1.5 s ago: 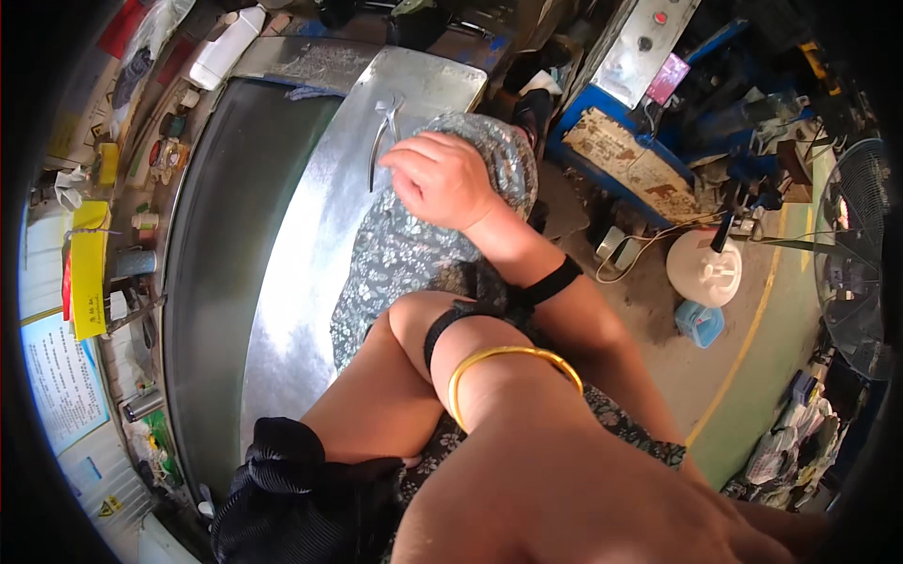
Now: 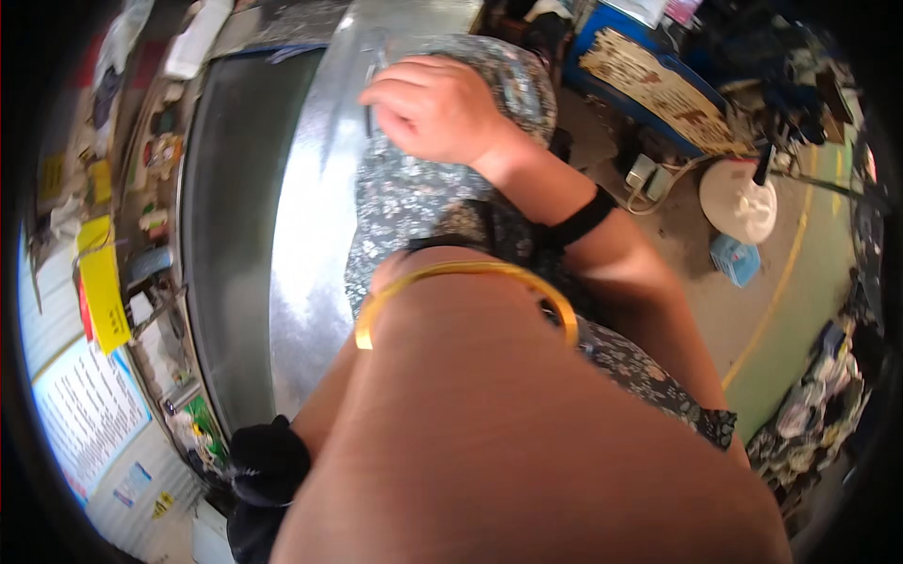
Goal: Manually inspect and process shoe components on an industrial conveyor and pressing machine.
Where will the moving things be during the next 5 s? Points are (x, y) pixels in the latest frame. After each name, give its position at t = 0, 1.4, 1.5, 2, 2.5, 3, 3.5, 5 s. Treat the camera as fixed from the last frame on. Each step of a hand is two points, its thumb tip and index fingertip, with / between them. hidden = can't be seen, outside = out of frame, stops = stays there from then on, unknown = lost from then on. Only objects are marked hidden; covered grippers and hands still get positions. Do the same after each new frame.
black shoe on a last with white insole: hidden (220, 362) (220, 362) (231, 355) (235, 343) (311, 248) (395, 290) (471, 219)
left hand: outside (583, 492)/(622, 463) (533, 372)/(559, 339) (245, 325)/(227, 345) (244, 337)/(249, 336) (404, 322)/(375, 228) (473, 213)/(412, 81) (491, 149)/(450, 70)
right hand: (388, 102)/(374, 99) (394, 109)/(380, 102) (406, 101)/(389, 94) (407, 96)/(386, 93) (405, 98)/(387, 95) (398, 60)/outside (484, 157)/(465, 90) (536, 140)/(506, 132)

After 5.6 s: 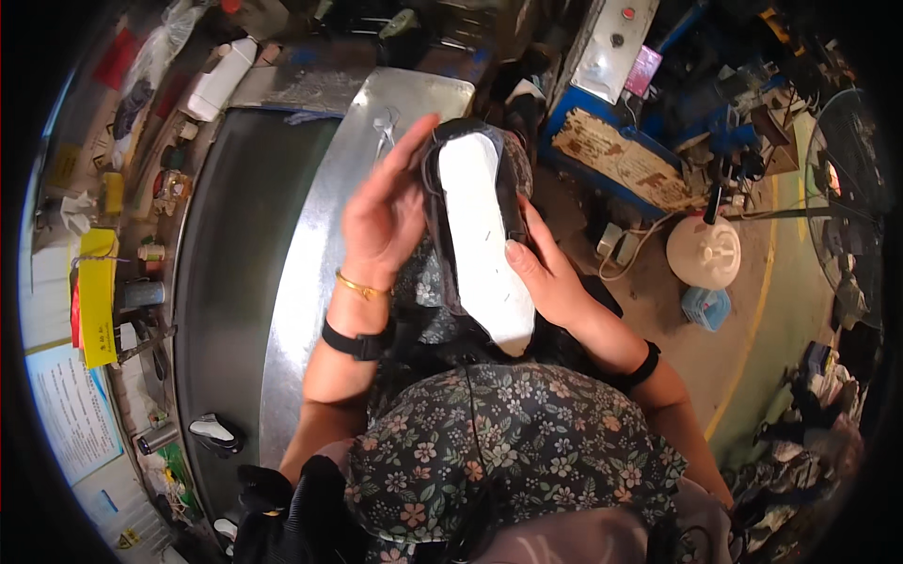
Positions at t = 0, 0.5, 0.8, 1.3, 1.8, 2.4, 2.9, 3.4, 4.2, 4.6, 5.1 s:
black shoe on a last with white insole: (480, 233) (473, 241) (477, 245) (462, 252) (455, 264) (473, 271) (478, 245) (534, 253) (496, 60) (434, 36) (435, 40)
left hand: (431, 163)/(449, 134) (464, 237)/(427, 188) (447, 291)/(416, 245) (422, 223)/(412, 187) (409, 266)/(396, 240) (448, 132)/(493, 145) (495, 187)/(492, 145) (557, 269)/(550, 171) (417, 184)/(393, 161) unknown
right hand: (498, 250)/(511, 201) (482, 249)/(514, 191) (488, 256)/(509, 198) (475, 254)/(492, 194) (461, 259)/(488, 199) (530, 224)/(509, 196) (509, 160)/(484, 150) (578, 204)/(542, 156) (575, 94)/(570, 78) (435, 67)/(467, 33) (470, 82)/(472, 62)

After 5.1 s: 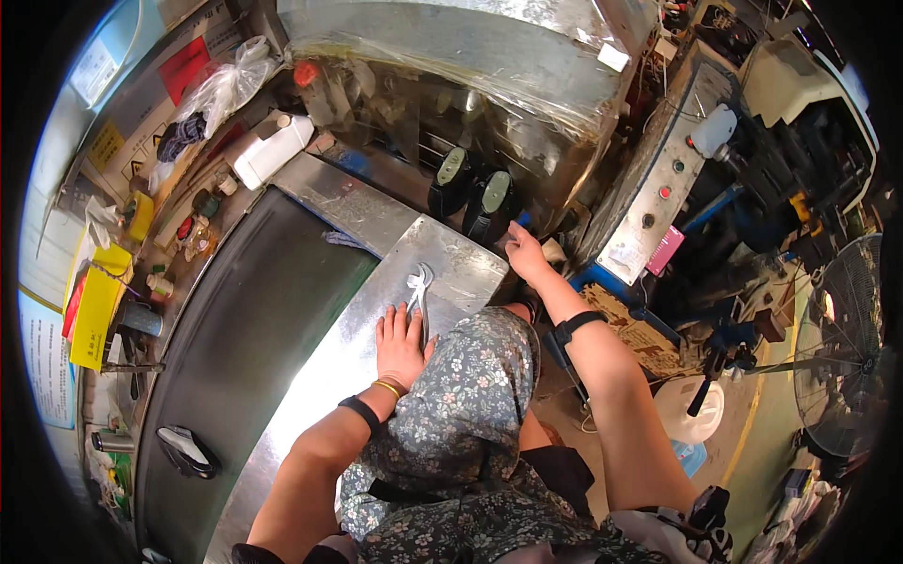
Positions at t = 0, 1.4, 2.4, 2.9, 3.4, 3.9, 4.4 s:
black shoe on a last with white insole: (186, 451) (186, 451) (186, 451) (186, 451) (186, 451) (186, 451) (215, 421)
left hand: (432, 341)/(417, 313) (435, 339)/(418, 311) (433, 330)/(418, 304) (432, 330)/(418, 304) (432, 332)/(418, 303) (226, 411)/(195, 416) (232, 427)/(237, 428)
right hand: (505, 244)/(511, 222) (517, 259)/(508, 267) (481, 373)/(467, 379) (478, 373)/(464, 367) (473, 380)/(461, 372) (469, 403)/(470, 397) (431, 408)/(420, 393)

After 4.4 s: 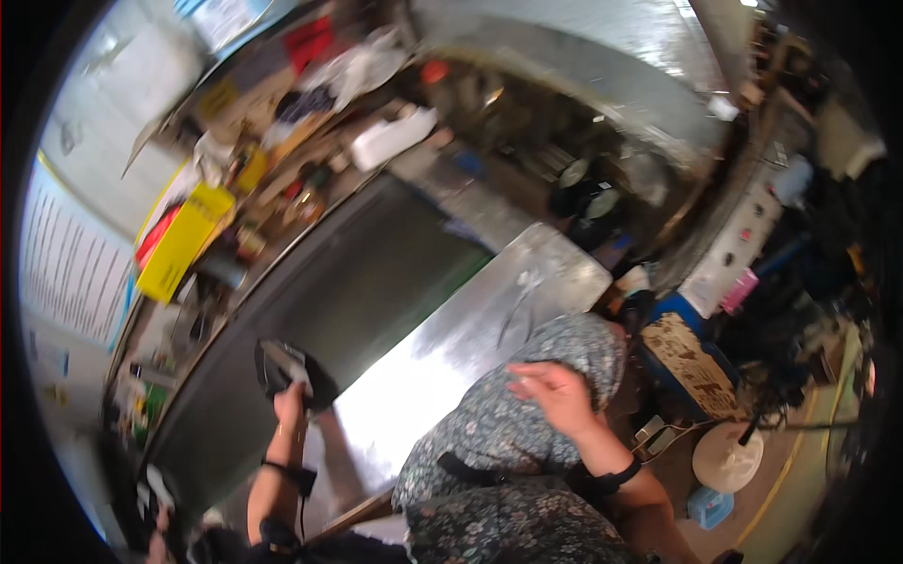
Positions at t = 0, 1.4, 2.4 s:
black shoe on a last with white insole: (286, 371) (592, 462) (578, 450)
left hand: (300, 382)/(304, 385) (579, 413)/(588, 357) (577, 395)/(570, 350)
right hand: (522, 387)/(514, 372) (584, 425)/(613, 380) (605, 424)/(593, 404)

